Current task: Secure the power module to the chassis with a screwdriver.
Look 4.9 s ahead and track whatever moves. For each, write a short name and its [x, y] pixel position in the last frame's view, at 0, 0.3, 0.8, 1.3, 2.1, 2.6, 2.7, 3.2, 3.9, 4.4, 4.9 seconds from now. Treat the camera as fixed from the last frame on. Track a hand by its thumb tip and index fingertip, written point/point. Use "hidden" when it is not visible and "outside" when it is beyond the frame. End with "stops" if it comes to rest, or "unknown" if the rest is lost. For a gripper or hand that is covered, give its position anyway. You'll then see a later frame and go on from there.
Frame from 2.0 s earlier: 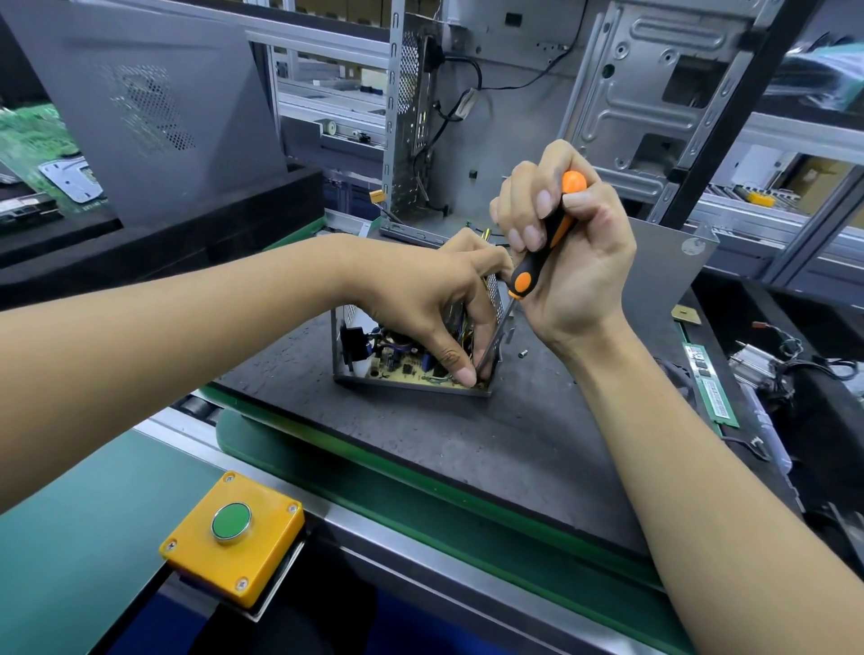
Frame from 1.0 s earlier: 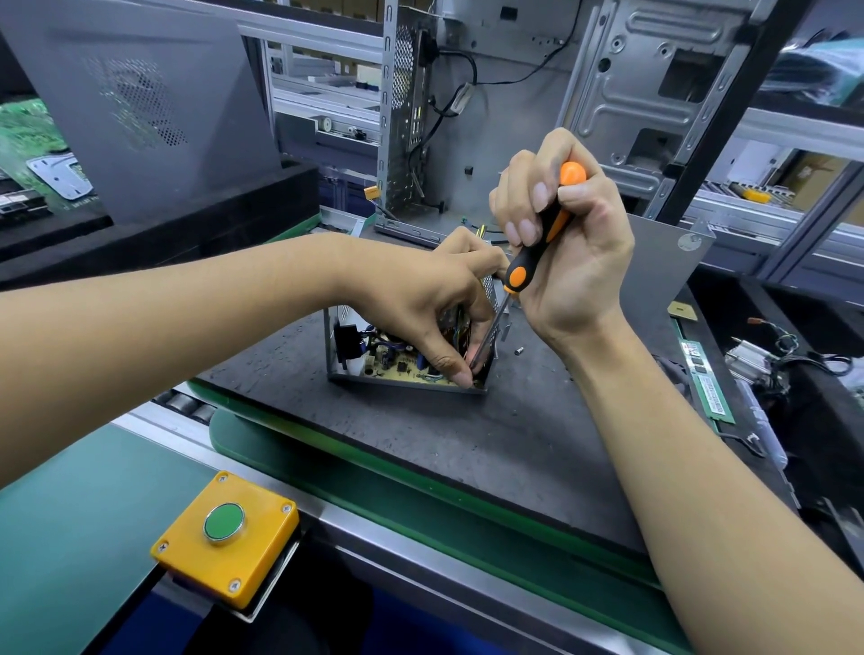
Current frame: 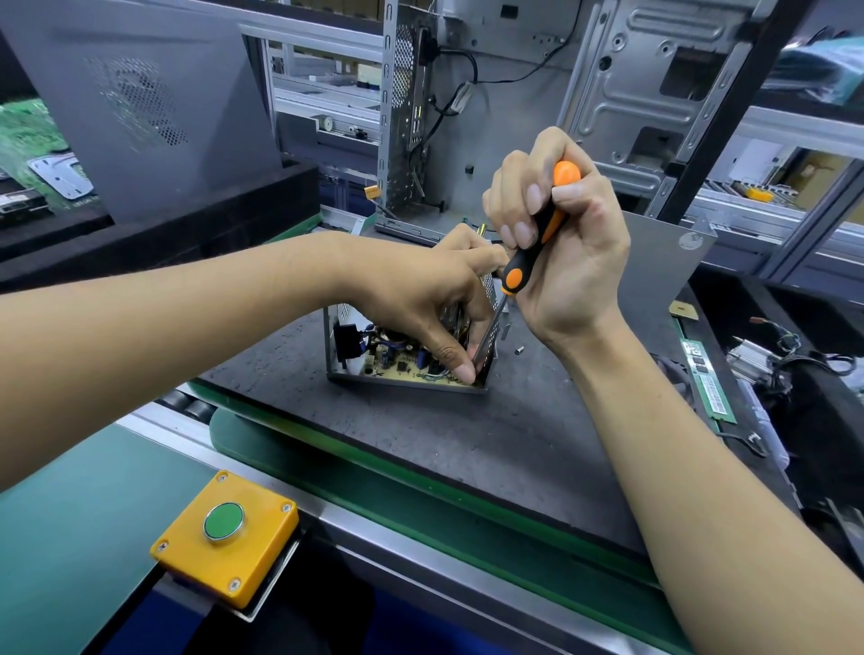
orange and black screwdriver: [521, 267] [520, 267] [519, 270] [506, 279] [501, 285] [503, 289] [504, 291] [506, 293] [512, 298] [510, 302] [497, 298]
left hand: [478, 375]/[464, 351] [473, 373]/[469, 355] [486, 354]/[486, 343] [491, 347]/[490, 339] [486, 352]/[486, 343] [486, 353]/[486, 344] [485, 351]/[484, 344] [483, 352]/[484, 343] [490, 354]/[489, 345] [491, 358]/[491, 349] [483, 353]/[480, 338]
right hand: [526, 190]/[529, 190] [524, 194]/[525, 191] [523, 195]/[522, 195] [500, 209]/[502, 212] [496, 216]/[494, 213] [498, 227]/[499, 221] [501, 231]/[499, 221] [502, 232]/[503, 225] [515, 236]/[515, 224] [520, 240]/[520, 238] [495, 232]/[481, 234]

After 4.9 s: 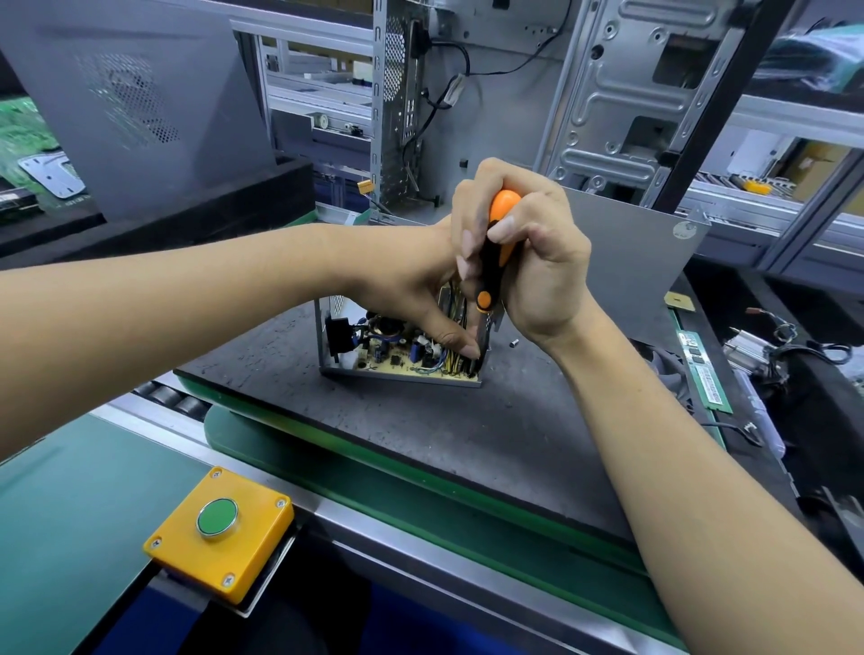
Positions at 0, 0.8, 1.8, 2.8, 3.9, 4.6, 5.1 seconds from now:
right hand: [484, 221]/[469, 223] [483, 213]/[484, 207] [482, 206]/[470, 215] [482, 221]/[474, 209] [506, 252]/[516, 227] [503, 264]/[487, 225] [508, 258]/[491, 237]

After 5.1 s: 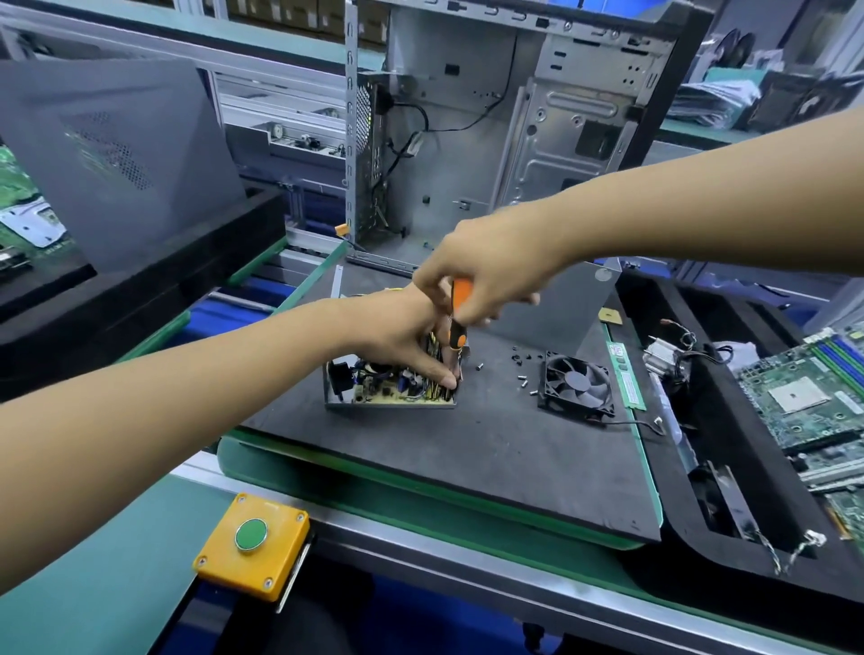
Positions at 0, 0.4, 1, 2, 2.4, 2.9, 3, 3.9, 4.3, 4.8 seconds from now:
orange and black screwdriver: [459, 330] [457, 338] [451, 333] [461, 330] [460, 332] [460, 332] [464, 336] [462, 335] [488, 296] [527, 296]
left hand: [455, 382]/[457, 369] [461, 387]/[467, 362] [460, 381]/[466, 358] [461, 385]/[457, 376] [460, 385]/[461, 377] [458, 386]/[454, 378] [457, 386]/[456, 377] [453, 387]/[473, 366] [431, 337]/[449, 342] [448, 334]/[464, 320]
right hand: [473, 315]/[459, 299] [466, 319]/[481, 309] [462, 306]/[434, 285] [475, 296]/[455, 281] [447, 301]/[468, 286] [446, 302]/[467, 288] [447, 293]/[473, 283] [456, 314]/[458, 306] [511, 271]/[497, 268] [558, 284]/[542, 275]

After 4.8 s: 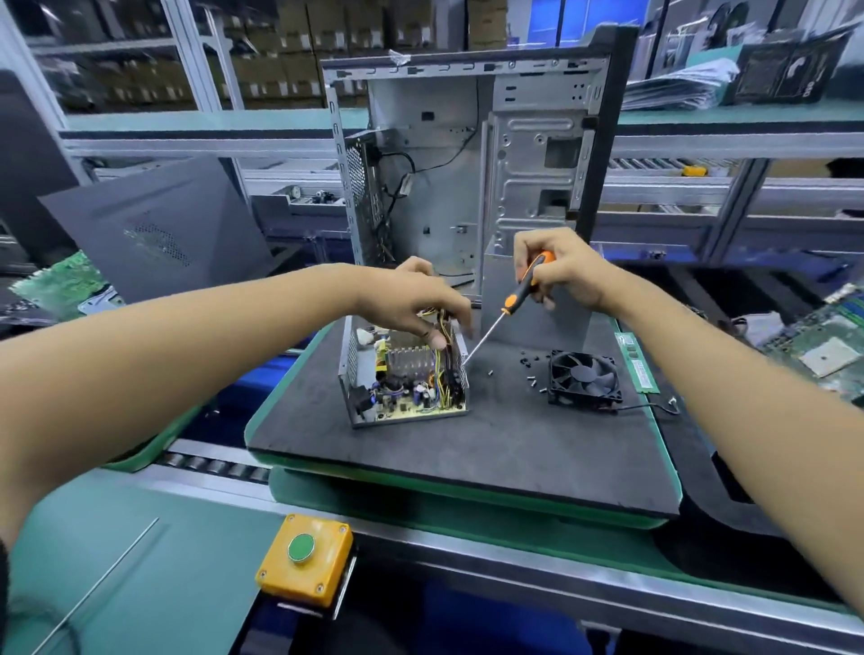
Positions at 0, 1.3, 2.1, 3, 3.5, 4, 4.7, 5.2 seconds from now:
orange and black screwdriver: [514, 301] [543, 261] [546, 274] [535, 277] [532, 285] [524, 299] [530, 298] [553, 286]
small screw: hidden hidden hidden [465, 302] [457, 288] [456, 299] [458, 283] [487, 264]
left hand: [450, 346]/[464, 332] [495, 331]/[494, 314] [523, 359]/[522, 347] [464, 307]/[448, 287] [442, 293]/[450, 287] [437, 300]/[464, 293] [434, 245]/[414, 260] [493, 364]/[490, 388]
right hand: [541, 286]/[524, 280] [566, 272]/[570, 258] [567, 283]/[571, 271] [563, 280]/[567, 279] [563, 290]/[566, 288] [541, 304]/[549, 297] [550, 306]/[560, 307] [574, 293]/[575, 295]

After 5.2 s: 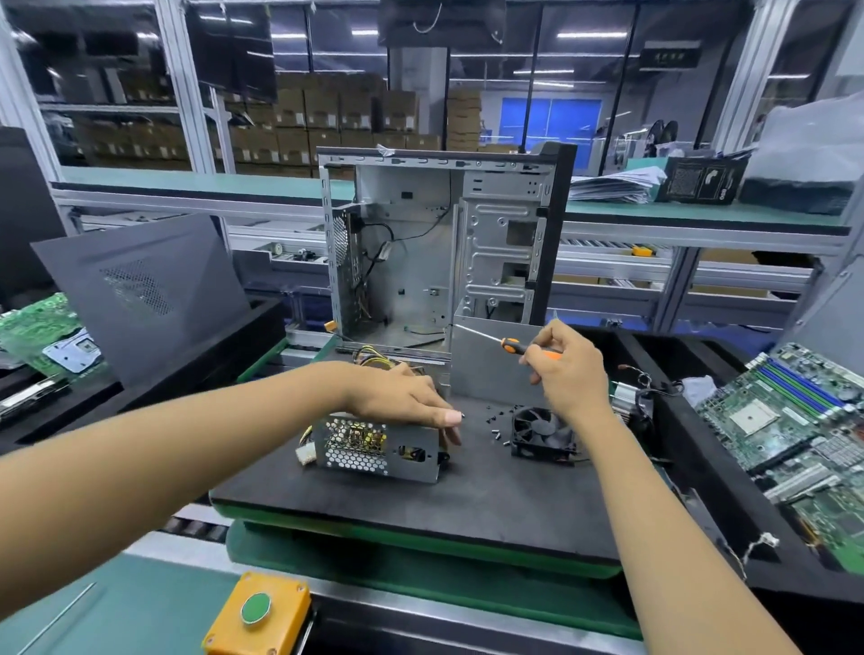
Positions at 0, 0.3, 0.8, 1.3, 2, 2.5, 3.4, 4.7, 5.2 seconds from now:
orange and black screwdriver: [513, 346] [496, 351] [479, 359] [470, 362] [465, 362] [462, 359] [495, 372] [478, 396] [477, 397]
open metal power supply module: [382, 434] [380, 432] [377, 435] [378, 435] [375, 434] [377, 436] [359, 407] stops
small screw: [455, 324] [440, 335] [420, 344] [408, 349] [404, 353] [401, 351] [435, 366] [419, 390] [419, 389]
left hand: [458, 415]/[456, 439] [461, 412]/[439, 446] [402, 465]/[418, 450] [399, 456]/[407, 454] [398, 457]/[412, 454] [413, 448]/[403, 448] [415, 389]/[397, 391] stops
right hand: [530, 352]/[532, 354] [515, 359]/[518, 363] [499, 364]/[502, 365] [488, 370]/[494, 369] [482, 368]/[485, 366] [479, 365]/[480, 363] [516, 377]/[518, 375] [498, 399]/[503, 395] [497, 402]/[505, 396]

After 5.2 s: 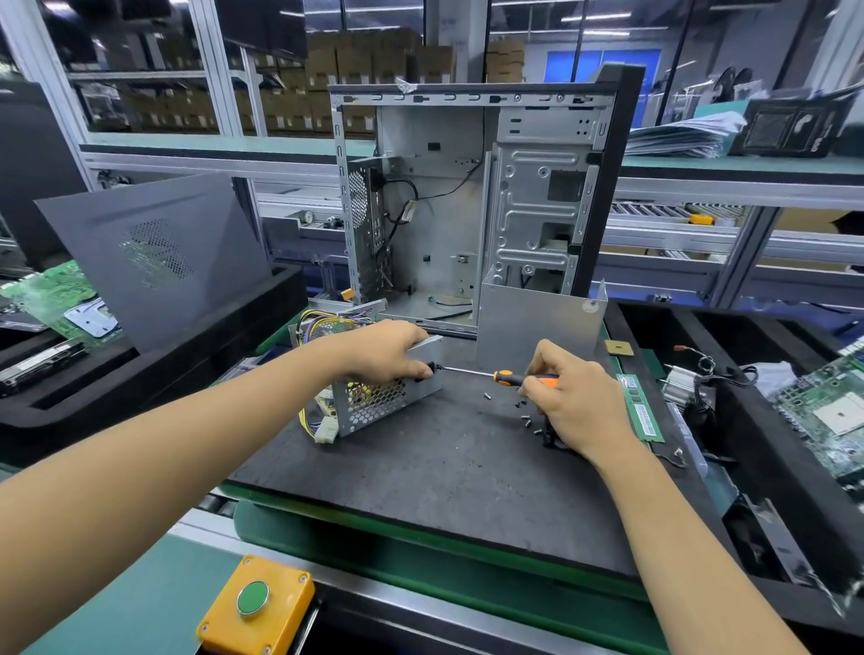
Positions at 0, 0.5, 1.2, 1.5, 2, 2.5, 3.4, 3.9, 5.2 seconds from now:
orange and black screwdriver: [505, 378] [504, 379] [492, 395] [488, 400] [487, 403] [488, 405] [483, 404] [486, 396] [482, 392]
left hand: [432, 370]/[419, 363] [433, 370]/[419, 366] [431, 368]/[410, 367] [432, 369]/[405, 364] [433, 366]/[407, 365] [433, 367]/[405, 363] [431, 367]/[404, 362] [432, 368]/[409, 362] [427, 374]/[450, 341]
right hand: [529, 386]/[539, 379] [531, 388]/[542, 383] [508, 410]/[527, 403] [502, 408]/[523, 413] [502, 404]/[521, 418] [508, 425]/[520, 431] [493, 398]/[504, 404] [500, 391]/[510, 398] [498, 391]/[505, 405]

